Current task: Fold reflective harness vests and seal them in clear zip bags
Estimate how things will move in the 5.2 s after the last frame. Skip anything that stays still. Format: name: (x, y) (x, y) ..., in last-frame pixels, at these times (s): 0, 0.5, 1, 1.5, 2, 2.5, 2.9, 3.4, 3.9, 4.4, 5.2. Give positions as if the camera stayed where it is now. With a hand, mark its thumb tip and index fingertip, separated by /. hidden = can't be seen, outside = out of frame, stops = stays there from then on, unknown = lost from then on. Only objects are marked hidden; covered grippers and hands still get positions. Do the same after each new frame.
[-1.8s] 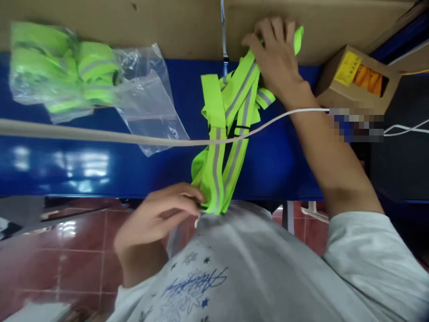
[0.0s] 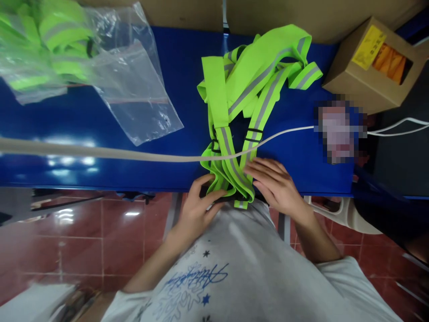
neon green reflective harness vest: (245, 107) (243, 102) (245, 106) (250, 103) (251, 104) (255, 108) (257, 113) (257, 114) (255, 122) (253, 123) (247, 123)
left hand: (221, 199)/(224, 193) (228, 194)/(231, 186) (233, 223)/(219, 184) (237, 203)/(219, 169) (246, 202)/(247, 185) (240, 193)/(237, 184) (242, 206)/(243, 193) (233, 196)/(243, 195) (239, 205)/(249, 208) (235, 197)/(248, 199) (238, 199)/(248, 196)
right hand: (253, 185)/(240, 173) (265, 153)/(248, 140) (258, 193)/(248, 191) (263, 187)/(256, 184) (263, 195)/(253, 188) (259, 187)/(257, 186) (259, 188)/(255, 184) (257, 191)/(250, 183) (221, 176)/(234, 173) (246, 153)/(255, 126) (255, 152)/(237, 144)

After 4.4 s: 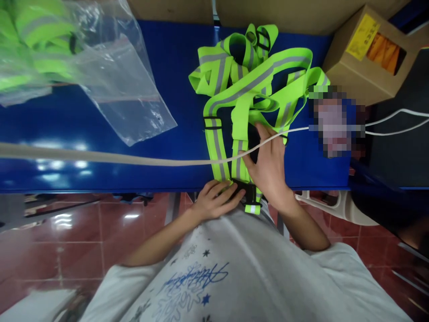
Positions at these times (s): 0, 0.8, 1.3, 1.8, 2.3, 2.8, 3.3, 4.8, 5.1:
neon green reflective harness vest: (248, 118) (242, 118) (247, 118) (243, 112) (237, 117) (242, 121) (249, 121) (266, 134) (265, 123)
left hand: (232, 194)/(246, 196) (236, 196)/(246, 192) (242, 216)/(241, 193) (235, 201)/(234, 182) (216, 195)/(227, 186) (233, 196)/(228, 188) (222, 162)/(239, 156) (287, 112)/(289, 104) (299, 84)/(307, 68)
right hand: (242, 149)/(250, 121) (251, 148)/(232, 140) (246, 178)/(232, 163) (236, 167)/(223, 161) (238, 181)/(228, 162) (243, 194)/(244, 185) (244, 193)/(242, 182) (256, 186)/(250, 174) (263, 185)/(256, 172)

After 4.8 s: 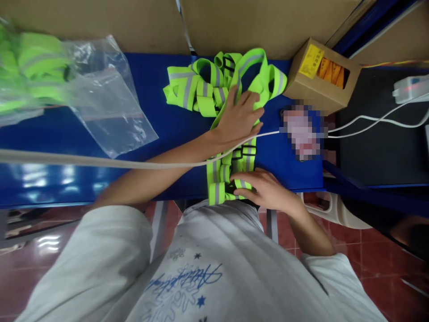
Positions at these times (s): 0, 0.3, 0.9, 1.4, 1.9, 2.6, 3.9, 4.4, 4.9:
neon green reflective harness vest: (241, 143) (242, 133) (242, 118) (246, 112) (249, 108) (251, 112) (248, 123) (249, 121) (244, 129)
left hand: (259, 123)/(262, 116) (271, 98)/(275, 85) (218, 128)/(233, 124) (240, 158)/(258, 142) (246, 153)/(257, 143) (228, 158)/(234, 144) (223, 163)/(223, 134) (221, 163)/(222, 145) (223, 178)/(228, 162)
right hand: (234, 192)/(229, 181) (240, 190)/(234, 178) (248, 187)/(241, 174) (250, 178)/(248, 172) (246, 186)/(234, 173) (235, 153)/(231, 146) (238, 159)/(246, 154) (241, 166)/(245, 158) (243, 179)/(244, 166)

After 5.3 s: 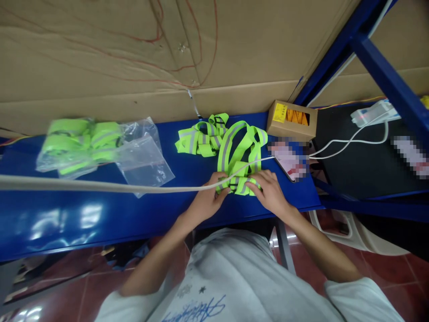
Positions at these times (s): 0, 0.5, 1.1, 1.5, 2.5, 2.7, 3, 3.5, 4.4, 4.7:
neon green reflective harness vest: (240, 161) (239, 164) (241, 170) (241, 174) (242, 176) stops
left hand: (229, 188)/(228, 175) (230, 188)/(228, 172) (229, 193)/(227, 173) (225, 185)/(230, 171) (222, 213)/(229, 201) (228, 212)/(230, 201) (235, 210)/(237, 199) (228, 213)/(242, 204) (249, 184)/(260, 169) (249, 176)/(253, 165)
right hand: (246, 184)/(247, 180) (245, 199)/(245, 180) (245, 203)/(236, 187) (253, 205)/(239, 195) (248, 207)/(239, 191) (248, 207)/(240, 190) (247, 206)/(241, 189) (249, 208)/(238, 199) (251, 208)/(243, 207) (250, 207)/(235, 215)

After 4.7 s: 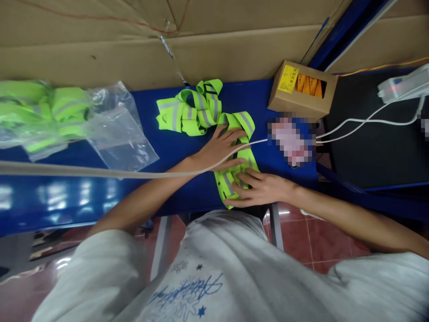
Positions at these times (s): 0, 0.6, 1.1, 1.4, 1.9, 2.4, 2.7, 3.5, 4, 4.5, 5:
neon green reflective harness vest: (236, 161) (237, 158) (233, 157) (232, 154) (234, 154) (235, 154) (234, 156) (231, 166) (232, 172) stops
left hand: (243, 160)/(249, 147) (246, 148)/(247, 141) (246, 141)/(249, 140) (216, 131)/(222, 134) (220, 182)/(209, 159) (218, 186)/(223, 176) (216, 184)/(225, 172) (225, 163)/(224, 160) (224, 180)/(227, 169) (226, 185)/(228, 165) (229, 183)/(230, 161)
right hand: (243, 193)/(225, 201) (241, 185)/(220, 186) (232, 166)/(220, 161) (229, 166)/(219, 161) (228, 162)/(222, 154) (227, 173)/(228, 170) (237, 196)/(234, 177) (239, 171)/(234, 163) (241, 179)/(233, 168) (239, 179)/(229, 145) (236, 179)/(232, 161)

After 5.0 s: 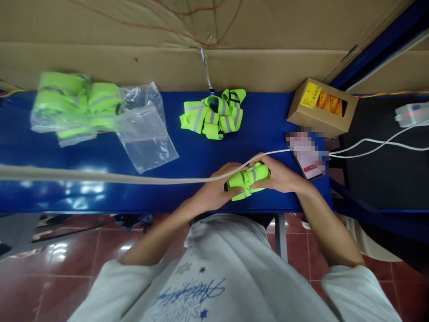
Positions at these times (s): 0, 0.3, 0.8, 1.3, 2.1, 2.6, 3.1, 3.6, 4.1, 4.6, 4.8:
neon green reflective harness vest: (247, 180) (246, 177) (243, 182) (239, 181) (242, 186) (257, 186) (256, 191) (253, 191) (250, 190) stops
clear zip bag: (146, 139) (146, 139) (146, 139) (146, 139) (164, 155) (196, 179) (207, 176) (201, 193) (200, 197) (204, 196) (205, 200)
left hand: (245, 188)/(248, 167) (246, 185)/(237, 158) (243, 195)/(245, 177) (239, 193)/(239, 170) (169, 152)/(166, 138) (213, 181)/(219, 179) (222, 206)/(227, 203) (230, 211)/(239, 207) (243, 211)/(232, 170) (244, 212)/(235, 172) (231, 198)/(234, 171)
right hand: (252, 186)/(249, 168) (247, 185)/(249, 169) (244, 195)/(242, 156) (235, 194)/(233, 178) (234, 193)/(236, 178) (254, 192)/(246, 172) (254, 202)/(246, 180) (248, 204)/(245, 181) (242, 198)/(242, 180) (242, 197)/(244, 182) (245, 198)/(244, 183)

